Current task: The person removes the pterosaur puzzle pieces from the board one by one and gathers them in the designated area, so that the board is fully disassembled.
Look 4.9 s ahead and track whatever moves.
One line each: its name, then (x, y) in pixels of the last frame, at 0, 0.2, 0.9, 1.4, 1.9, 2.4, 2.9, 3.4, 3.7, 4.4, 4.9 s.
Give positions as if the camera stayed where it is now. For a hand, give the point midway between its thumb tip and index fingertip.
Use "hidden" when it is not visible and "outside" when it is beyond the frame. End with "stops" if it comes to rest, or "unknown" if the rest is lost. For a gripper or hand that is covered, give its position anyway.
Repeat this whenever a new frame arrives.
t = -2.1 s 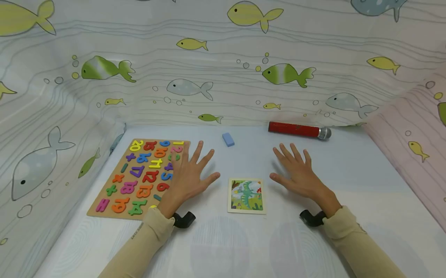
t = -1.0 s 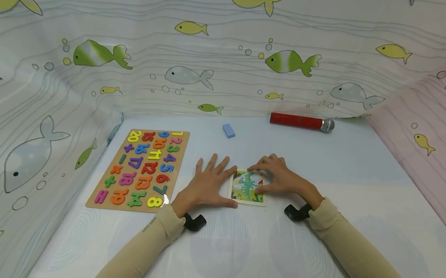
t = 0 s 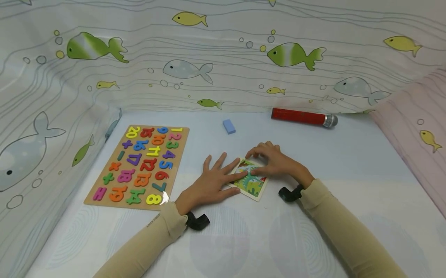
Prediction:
green and brown corner puzzle piece: (247, 164) (247, 164) (247, 164) (247, 164) (247, 164) (247, 164) (247, 164) (247, 164) (247, 163) (247, 161) (255, 148)
right hand: (245, 167) (243, 167) (243, 169) (243, 169) (243, 169) (242, 168) (243, 166) (243, 164) (243, 164) (241, 161) (251, 147)

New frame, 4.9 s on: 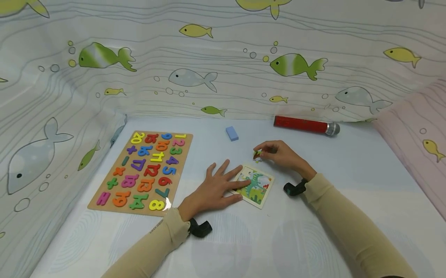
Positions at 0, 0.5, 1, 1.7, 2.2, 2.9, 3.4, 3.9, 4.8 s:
green and brown corner puzzle piece: (258, 155) (257, 153) (256, 151) (256, 152) (256, 152) (253, 147) stops
pale blue and red corner puzzle piece: (266, 181) (266, 181) (266, 181) (264, 179) (261, 178) (260, 175) stops
right hand: (253, 154) (255, 151) (255, 150) (256, 151) (254, 152) (253, 146) (252, 144) (252, 143) (250, 162)

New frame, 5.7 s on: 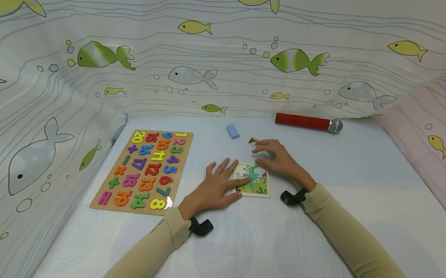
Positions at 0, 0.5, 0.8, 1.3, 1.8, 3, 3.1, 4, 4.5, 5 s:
right hand: (250, 158) (253, 141) (252, 140) (251, 153) (246, 170) stops

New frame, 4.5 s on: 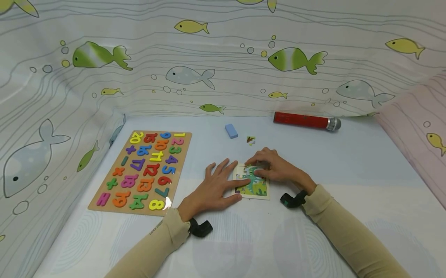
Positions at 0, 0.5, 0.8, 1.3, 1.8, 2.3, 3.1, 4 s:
teal and pale blue edge puzzle piece: (251, 171) (250, 170) (250, 170) (250, 170) (251, 164) (265, 149) (266, 144) (264, 140)
right hand: (246, 171) (246, 172) (246, 173) (246, 171) (248, 165) (262, 150) (264, 144) (261, 142)

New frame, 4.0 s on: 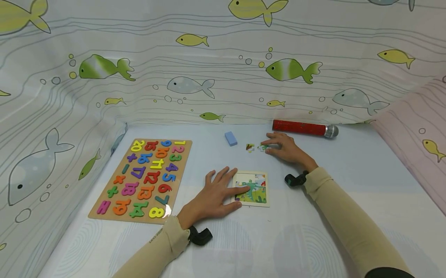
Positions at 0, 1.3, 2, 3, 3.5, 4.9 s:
right hand: (261, 149) (261, 148) (268, 161) (255, 185) (255, 185) (255, 180)

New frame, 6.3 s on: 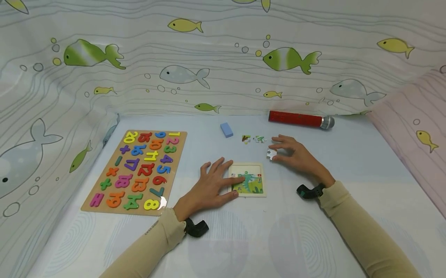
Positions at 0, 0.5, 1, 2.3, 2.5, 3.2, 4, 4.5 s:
pale blue and red corner puzzle piece: (271, 154) (276, 146) (275, 144) (272, 140) stops
right hand: (268, 155) (272, 147) (272, 145) (270, 140) (270, 140) (271, 137) (264, 145) (239, 175)

